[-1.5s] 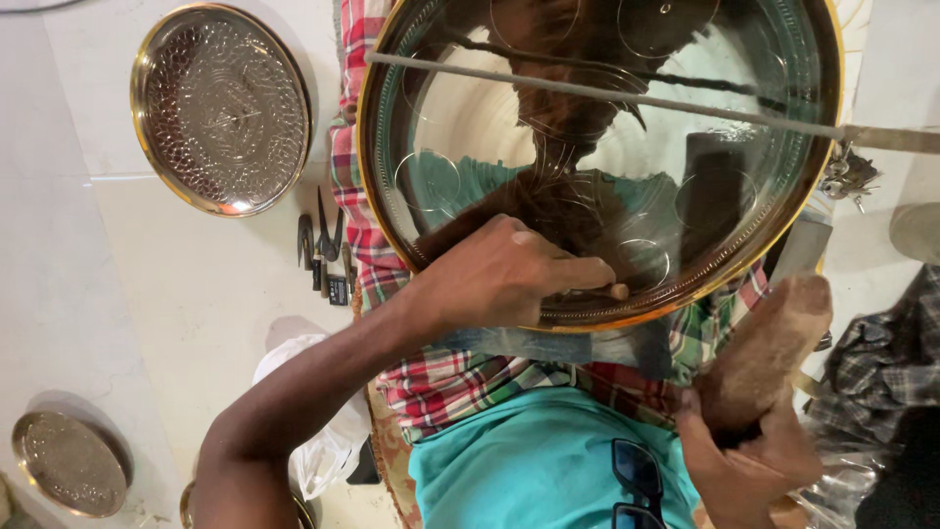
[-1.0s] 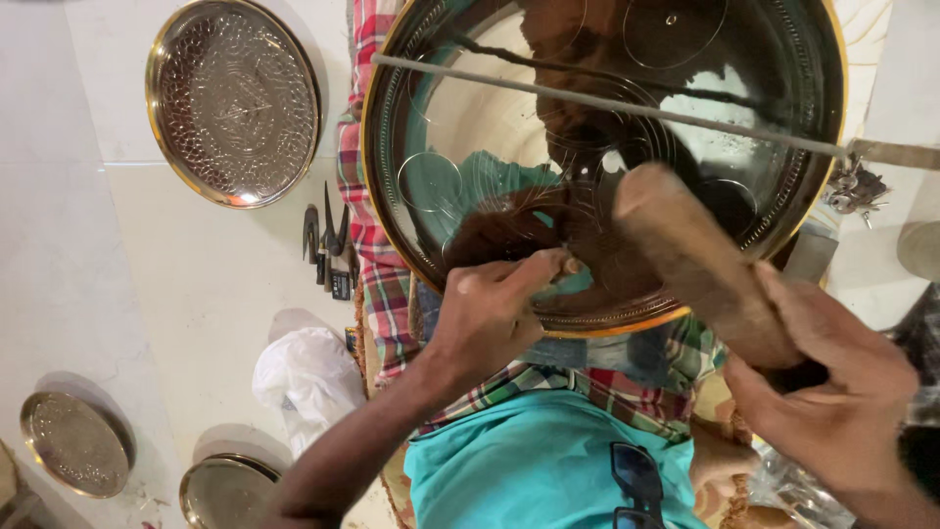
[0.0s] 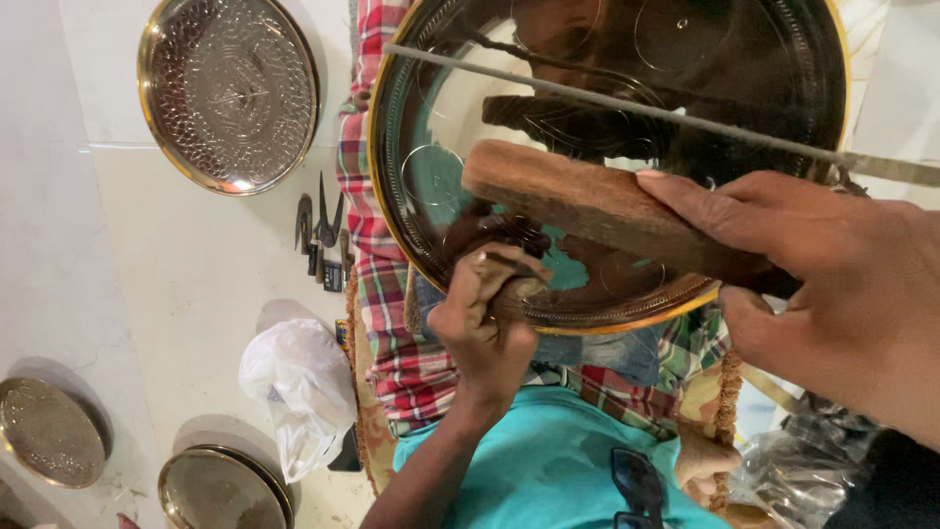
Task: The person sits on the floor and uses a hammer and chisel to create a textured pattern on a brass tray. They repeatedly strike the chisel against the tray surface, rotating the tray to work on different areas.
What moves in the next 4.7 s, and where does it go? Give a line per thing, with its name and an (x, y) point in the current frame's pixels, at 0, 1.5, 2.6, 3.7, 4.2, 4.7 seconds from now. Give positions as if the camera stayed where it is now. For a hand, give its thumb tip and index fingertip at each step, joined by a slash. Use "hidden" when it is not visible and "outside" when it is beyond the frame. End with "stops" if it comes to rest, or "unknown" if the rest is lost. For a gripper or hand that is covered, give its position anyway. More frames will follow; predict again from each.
wooden mallet stick: (617, 216) (703, 275) (675, 385) (714, 352) (690, 344) (673, 359)
small metal chisel: (517, 273) (595, 269) (637, 307) (626, 290) (584, 256) (615, 301)
left hand: (513, 276)/(518, 264) (550, 301)/(591, 259) (563, 287)/(631, 297) (571, 292)/(614, 281) (541, 268)/(593, 242) (552, 283)/(624, 279)
right hand: (741, 296)/(669, 179) (742, 362)/(763, 265) (667, 437)/(707, 396) (707, 401)/(742, 357) (658, 405)/(709, 350) (661, 414)/(710, 367)

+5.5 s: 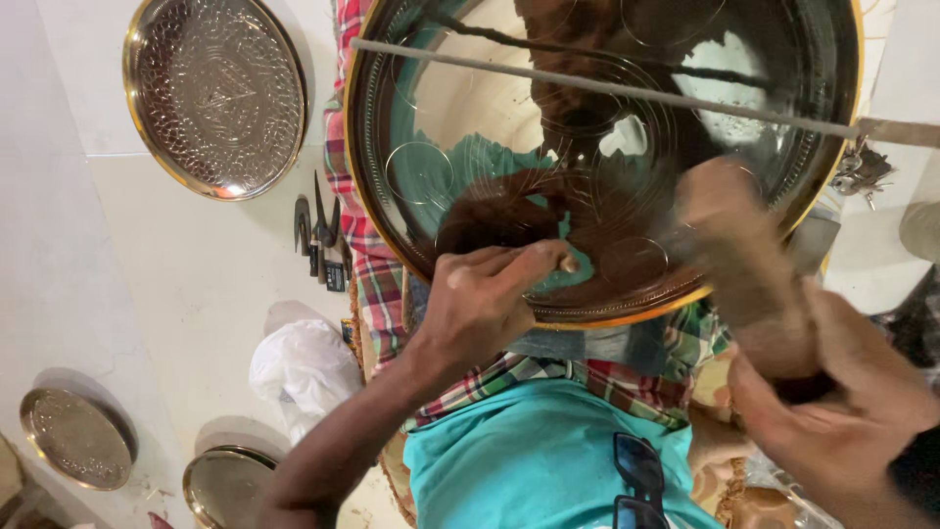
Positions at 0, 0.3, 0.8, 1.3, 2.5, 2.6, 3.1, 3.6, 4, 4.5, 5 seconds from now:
wooden mallet stick: (754, 279) (636, 257) (565, 222) (559, 233) (706, 322) (706, 331) (734, 378) (712, 366) (816, 288) (637, 253) (656, 268)
small metal chisel: (566, 264) (519, 281) (509, 276) (516, 281) (618, 261) (622, 268) (639, 302) (625, 297) (588, 264) (534, 270) hidden
left hand: (522, 292)/(560, 253) (517, 292)/(522, 259) (502, 295)/(506, 275) (497, 279)/(503, 269) (548, 282)/(619, 238) (551, 286)/(620, 244) (559, 271)/(632, 273) (553, 275)/(619, 270) (532, 281)/(580, 250) (520, 284)/(536, 252) (536, 291)/(558, 245)
right hand: (735, 344)/(762, 268) (758, 320)/(697, 220) (746, 283)/(625, 195) (714, 281)/(612, 200) (681, 384)/(742, 323) (683, 393)/(745, 334) (676, 406)/(736, 379) (679, 410)/(731, 369) (734, 362)/(785, 286) (761, 345)/(706, 232) (757, 340)/(765, 246)

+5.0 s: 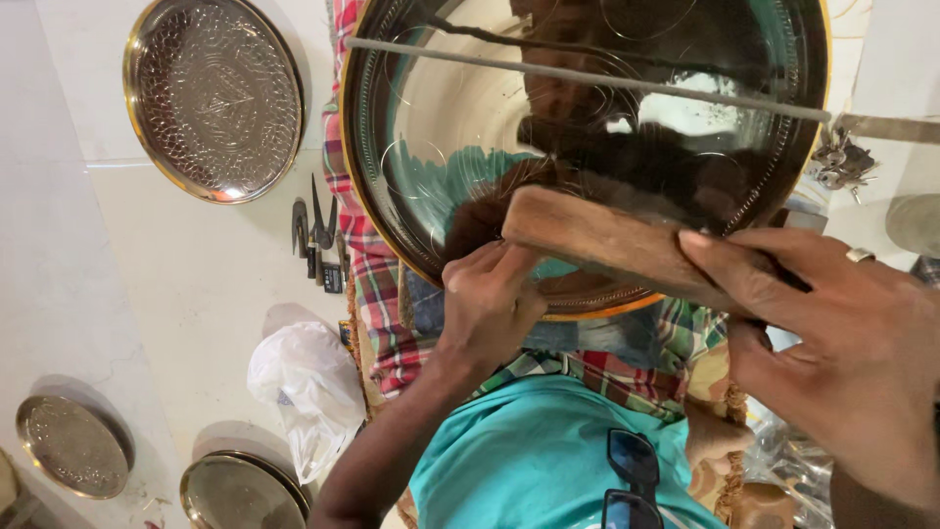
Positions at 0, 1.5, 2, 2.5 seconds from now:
large shiny brass tray: (585, 100) (573, 119) stops
wooden mallet stick: (639, 250) (779, 261) (814, 291) (551, 227)
small metal chisel: hidden (278, 187) (472, 265) (509, 267)
left hand: (527, 279)/(545, 232) (283, 182)/(277, 168) (485, 290)/(478, 256) (500, 288)/(504, 261)
right hand: (737, 317)/(740, 224) (661, 292)/(710, 289) (669, 378)/(692, 331) (670, 304)/(603, 190)

